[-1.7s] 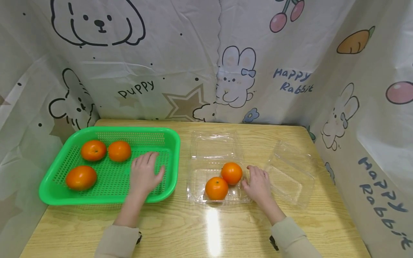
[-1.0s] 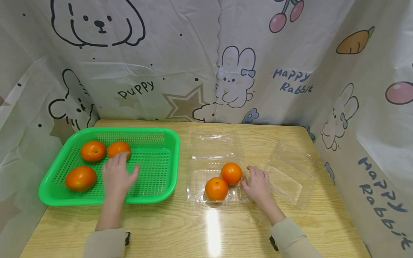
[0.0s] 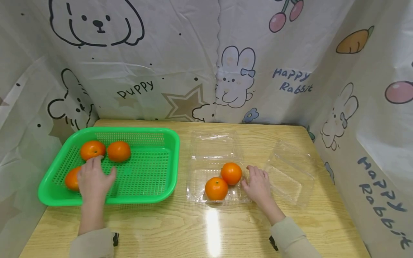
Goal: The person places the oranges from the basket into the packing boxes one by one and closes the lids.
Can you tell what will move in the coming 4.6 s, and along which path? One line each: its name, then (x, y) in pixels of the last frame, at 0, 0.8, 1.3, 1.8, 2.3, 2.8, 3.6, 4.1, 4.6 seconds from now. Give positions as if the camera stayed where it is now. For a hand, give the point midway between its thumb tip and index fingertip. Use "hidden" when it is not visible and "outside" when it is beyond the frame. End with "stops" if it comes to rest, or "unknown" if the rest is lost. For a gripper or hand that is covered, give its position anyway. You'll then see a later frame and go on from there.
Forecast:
orange: (76, 178) (76, 178) (76, 178) (82, 177) (82, 177) (82, 177) (84, 175) (88, 172) (94, 167)
left hand: (107, 162) (96, 165) (89, 166) (86, 168) (86, 169) (86, 169) (88, 168) (90, 165) (96, 161)

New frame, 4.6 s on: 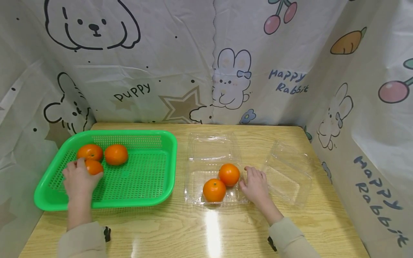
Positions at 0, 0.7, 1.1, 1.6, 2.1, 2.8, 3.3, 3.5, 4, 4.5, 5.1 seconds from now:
orange: (90, 170) (101, 162) (108, 158) (118, 155) (129, 151) (145, 148) (155, 148) (159, 149) (173, 151) (186, 156) (195, 163)
left hand: (93, 164) (103, 158) (111, 154) (121, 152) (131, 149) (146, 146) (156, 146) (161, 146) (173, 149) (185, 155) (195, 162)

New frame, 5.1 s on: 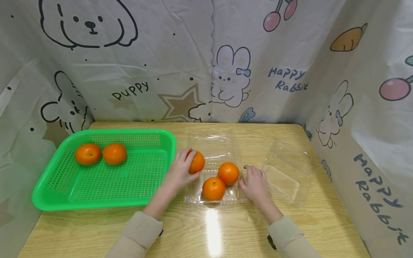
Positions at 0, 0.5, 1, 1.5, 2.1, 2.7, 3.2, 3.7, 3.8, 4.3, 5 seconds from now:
orange: (194, 162) (198, 166) (200, 170) (200, 171) stops
left hand: (194, 161) (199, 166) (200, 169) (201, 171) (201, 173) (202, 173) (201, 173) (203, 164) (202, 161) (198, 149) (192, 145)

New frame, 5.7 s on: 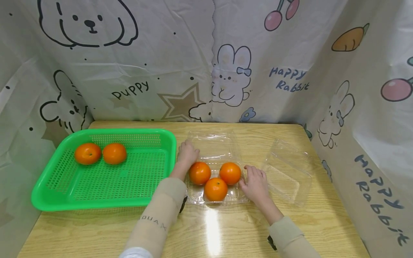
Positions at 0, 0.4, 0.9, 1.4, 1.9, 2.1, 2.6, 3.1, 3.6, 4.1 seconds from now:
left hand: (190, 145) (188, 145) (188, 145) (188, 141) (190, 137) (190, 137) (191, 133) (192, 127) stops

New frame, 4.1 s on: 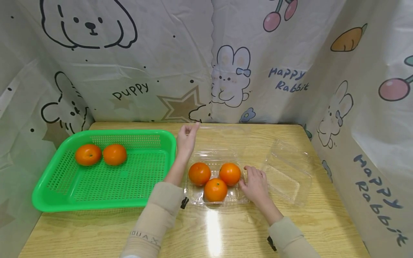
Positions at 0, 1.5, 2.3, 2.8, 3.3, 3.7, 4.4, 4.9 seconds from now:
clear plastic clamshell box: (215, 171) (215, 174) (215, 177) (216, 178) stops
left hand: (192, 127) (192, 142) (191, 148) (192, 150) (192, 153) (192, 158) (194, 167) (193, 175)

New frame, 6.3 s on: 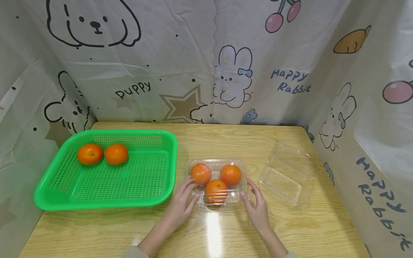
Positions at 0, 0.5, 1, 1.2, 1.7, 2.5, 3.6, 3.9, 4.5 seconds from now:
left hand: (195, 188) (193, 189) (188, 188) (185, 186) (185, 196) (186, 198) (186, 198) (185, 192) (189, 188)
right hand: (239, 184) (239, 185) (242, 187) (243, 187) (242, 193) (242, 197) (241, 197) (241, 195) (241, 189)

